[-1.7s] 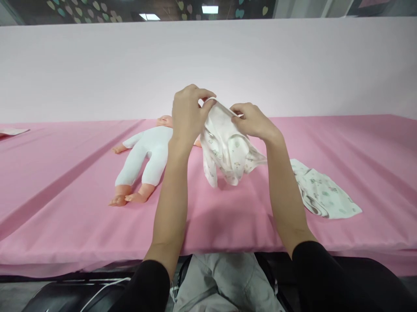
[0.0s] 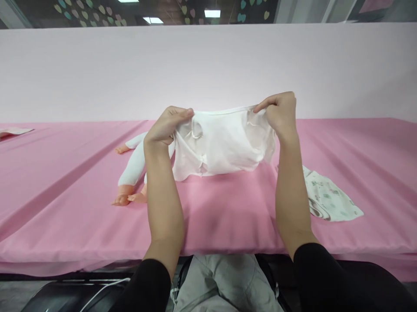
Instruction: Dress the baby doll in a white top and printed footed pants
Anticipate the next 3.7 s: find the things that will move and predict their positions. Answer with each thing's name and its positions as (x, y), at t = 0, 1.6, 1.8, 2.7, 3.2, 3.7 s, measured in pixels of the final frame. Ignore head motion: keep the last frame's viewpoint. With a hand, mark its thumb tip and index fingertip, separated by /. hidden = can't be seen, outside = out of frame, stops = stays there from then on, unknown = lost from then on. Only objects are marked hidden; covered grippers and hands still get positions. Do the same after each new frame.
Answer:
white baby top: (223, 142) (232, 186) (230, 181) (226, 164) stops
left hand: (196, 109)/(190, 125) (193, 144)/(197, 147) (194, 154)/(195, 156) (191, 145)/(186, 145) (186, 143)/(186, 142) (191, 143)/(194, 143)
right hand: (266, 107)/(254, 111) (268, 147)/(263, 149) (260, 153)/(253, 157) (252, 143)/(247, 146) (256, 147)/(249, 144) (254, 144)/(250, 144)

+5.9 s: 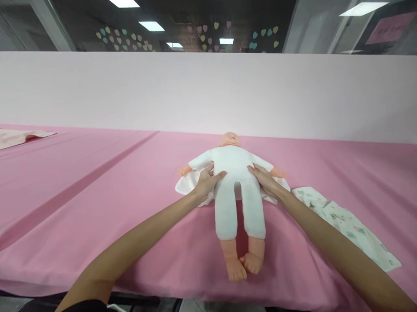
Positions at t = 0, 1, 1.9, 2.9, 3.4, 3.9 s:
white baby top: (238, 191) (238, 191) (211, 183) (206, 181) (210, 179) (208, 177)
left hand: (228, 171)/(225, 166) (220, 172)/(223, 171) (206, 163)/(202, 163) (201, 152)/(206, 150) (220, 157)/(223, 147) (214, 153)/(213, 145)
right hand: (247, 166)/(243, 166) (228, 164)/(223, 157) (212, 144)/(216, 143) (206, 162)/(206, 155) unknown

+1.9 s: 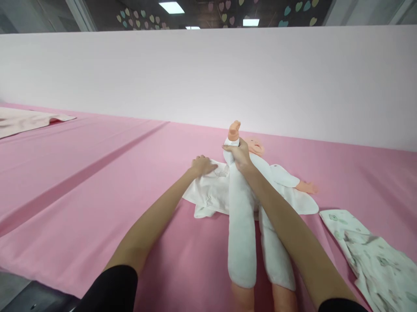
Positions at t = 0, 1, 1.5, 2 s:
left hand: (215, 164)/(211, 163) (211, 152)/(216, 149) (232, 161)/(237, 149) (226, 155)/(226, 144)
right hand: (224, 143)/(229, 142) (215, 163)/(215, 155) unknown

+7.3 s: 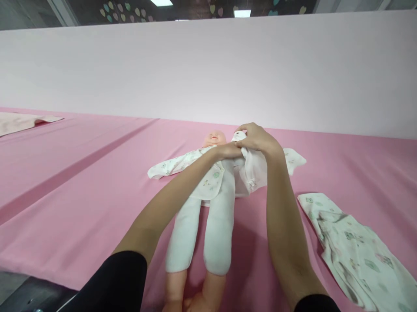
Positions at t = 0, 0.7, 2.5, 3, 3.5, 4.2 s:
white baby top: (222, 175) (212, 177) (210, 177) (197, 188) (193, 192) (179, 197)
left hand: (245, 156)/(249, 156) (218, 146)/(224, 140) (202, 180)/(203, 169) (198, 179)/(198, 174) (197, 179)/(195, 184) (197, 178)/(194, 185)
right hand: (240, 145)/(235, 135) (247, 158)/(244, 150) (246, 183)/(240, 178) (240, 187)/(244, 180) (255, 180)/(255, 186) (232, 194)/(231, 185)

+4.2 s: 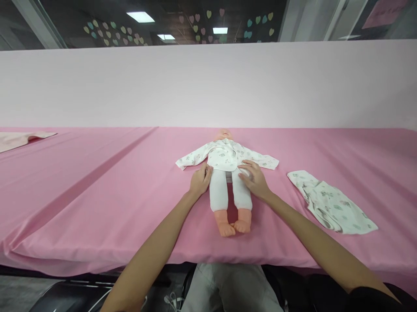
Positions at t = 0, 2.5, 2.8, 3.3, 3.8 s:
printed footed pants: (331, 205) (286, 259) (269, 116) (236, 149) (256, 148)
left hand: (211, 167)/(209, 173) (228, 278)/(246, 281) (231, 135)/(252, 129) (232, 125)/(225, 124) (232, 127)/(227, 132)

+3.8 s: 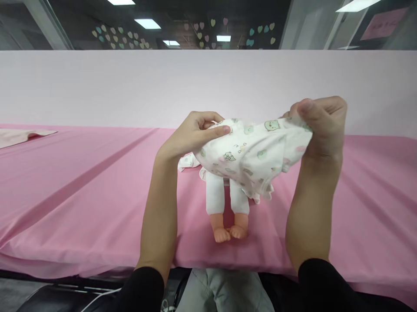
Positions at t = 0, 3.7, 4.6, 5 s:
printed footed pants: (254, 152) (236, 161) (262, 167) (243, 153)
left hand: (230, 129)/(225, 134) (215, 134)/(217, 134) (254, 148)/(256, 145) (235, 122)/(233, 115)
right hand: (285, 103)/(302, 134) (227, 150)/(231, 160) (276, 147)/(276, 136) (250, 142)/(243, 131)

